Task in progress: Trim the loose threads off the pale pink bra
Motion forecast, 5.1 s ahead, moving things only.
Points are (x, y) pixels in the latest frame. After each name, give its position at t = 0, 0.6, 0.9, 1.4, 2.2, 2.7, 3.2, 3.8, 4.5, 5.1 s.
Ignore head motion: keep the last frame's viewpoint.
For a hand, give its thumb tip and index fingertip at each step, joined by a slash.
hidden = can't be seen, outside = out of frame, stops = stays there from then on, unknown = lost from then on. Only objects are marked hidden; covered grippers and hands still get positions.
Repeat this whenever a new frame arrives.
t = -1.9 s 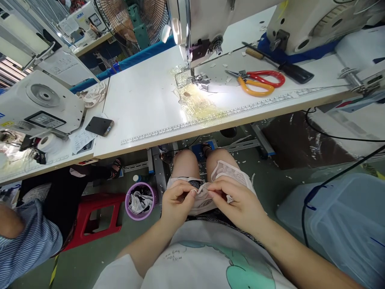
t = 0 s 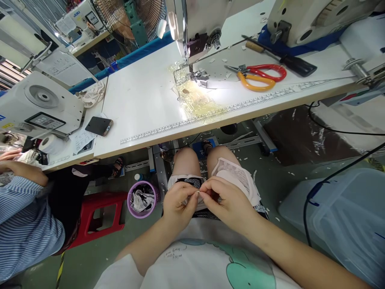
left hand: (197, 193)/(201, 196) (199, 195)/(199, 197) (198, 195)/(196, 198) (197, 197)/(194, 200) (197, 198)/(195, 201) (199, 199)/(196, 202) (199, 198)/(197, 201) (200, 199)/(197, 202) (199, 199)/(196, 202) (199, 192)/(196, 194)
right hand: (204, 191)/(202, 196) (205, 195)/(206, 201) (214, 191)/(207, 194) (211, 194)/(205, 198) (211, 196)/(205, 200) (210, 195)/(204, 201) (212, 195)/(206, 199) (213, 195)/(207, 200) (212, 195)/(205, 200) (219, 192)/(215, 193)

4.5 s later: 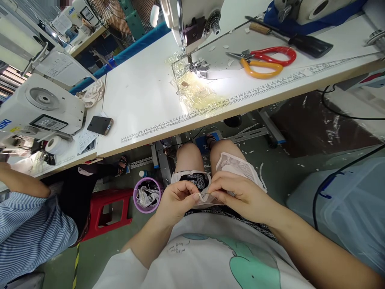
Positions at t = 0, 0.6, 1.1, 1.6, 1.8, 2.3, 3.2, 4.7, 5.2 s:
pale pink lace bra: (213, 184) (209, 185) (205, 184) (207, 183) (206, 184) (207, 185) (205, 188) (205, 184) (209, 186)
left hand: (201, 195)/(198, 198) (200, 188)/(198, 190) (197, 186)/(196, 188) (196, 186)/(196, 188) (197, 187)/(195, 189) (199, 191)/(197, 194) (204, 198)/(201, 201) (201, 189)/(202, 193) (194, 183)/(196, 187)
right hand: (214, 191)/(207, 196) (221, 188)/(217, 189) (212, 192)/(206, 193) (207, 194)/(201, 197) (207, 195)/(199, 198) (214, 190)/(207, 193) (217, 196)/(209, 201) (210, 195)/(202, 197) unknown

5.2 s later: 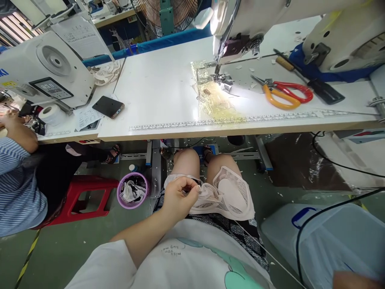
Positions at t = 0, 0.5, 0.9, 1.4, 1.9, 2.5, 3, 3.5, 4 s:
left hand: (196, 188)/(197, 192) (197, 188)/(197, 192) (198, 189)/(198, 193) (198, 188)/(198, 192) (199, 188)/(198, 192) (197, 189)/(200, 193) (199, 194)/(203, 198) (201, 193)/(203, 195) (199, 191)/(200, 195)

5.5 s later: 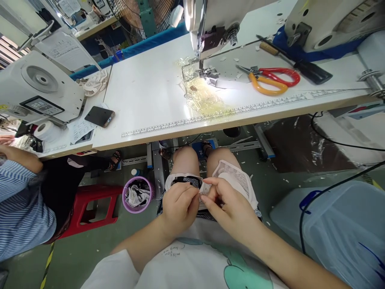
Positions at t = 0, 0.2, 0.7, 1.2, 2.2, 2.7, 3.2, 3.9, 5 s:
left hand: (195, 195)/(201, 194) (194, 193)/(199, 194) (194, 193)/(200, 193) (194, 196)/(202, 195) (207, 199)/(207, 203) (209, 200)/(206, 203) (213, 202)/(209, 206) (214, 206)/(212, 211) (215, 213)/(213, 216)
right hand: (206, 195)/(202, 185) (205, 197)/(204, 199) (207, 198)/(197, 198) (206, 195)/(198, 200) (206, 189)/(208, 196) unknown

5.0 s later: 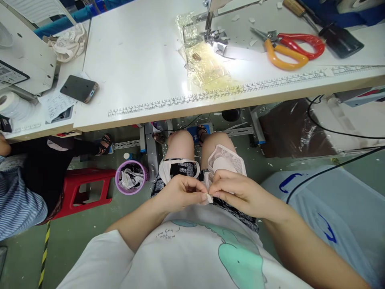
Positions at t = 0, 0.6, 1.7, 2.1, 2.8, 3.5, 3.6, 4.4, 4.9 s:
left hand: (212, 197)/(208, 200) (210, 187)/(205, 191) (193, 175)/(194, 178) (196, 173)/(197, 177) (199, 173)/(196, 175) (196, 175)/(200, 178) stops
right hand: (216, 194)/(210, 200) (213, 183)/(206, 187) unknown

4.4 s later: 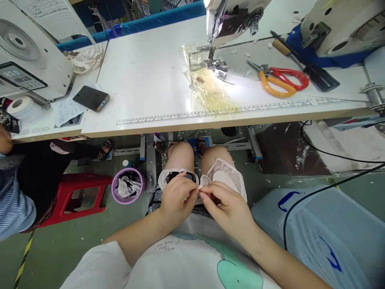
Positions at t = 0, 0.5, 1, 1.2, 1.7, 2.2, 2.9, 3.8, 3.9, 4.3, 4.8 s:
left hand: (197, 190)/(200, 191) (195, 188)/(199, 191) (194, 188)/(199, 190) (192, 188)/(199, 190) (191, 187)/(196, 188) (191, 188)/(198, 190) (205, 192)/(204, 195) (209, 191)/(206, 196) (209, 191)/(206, 194) (208, 195)/(206, 196) (206, 197)/(204, 199)
right hand: (204, 193)/(200, 196) (205, 195)/(196, 194) (206, 196)/(196, 196) (206, 196)/(197, 196) (203, 195)/(197, 197) (204, 193)/(205, 193) (205, 180)/(207, 185) unknown

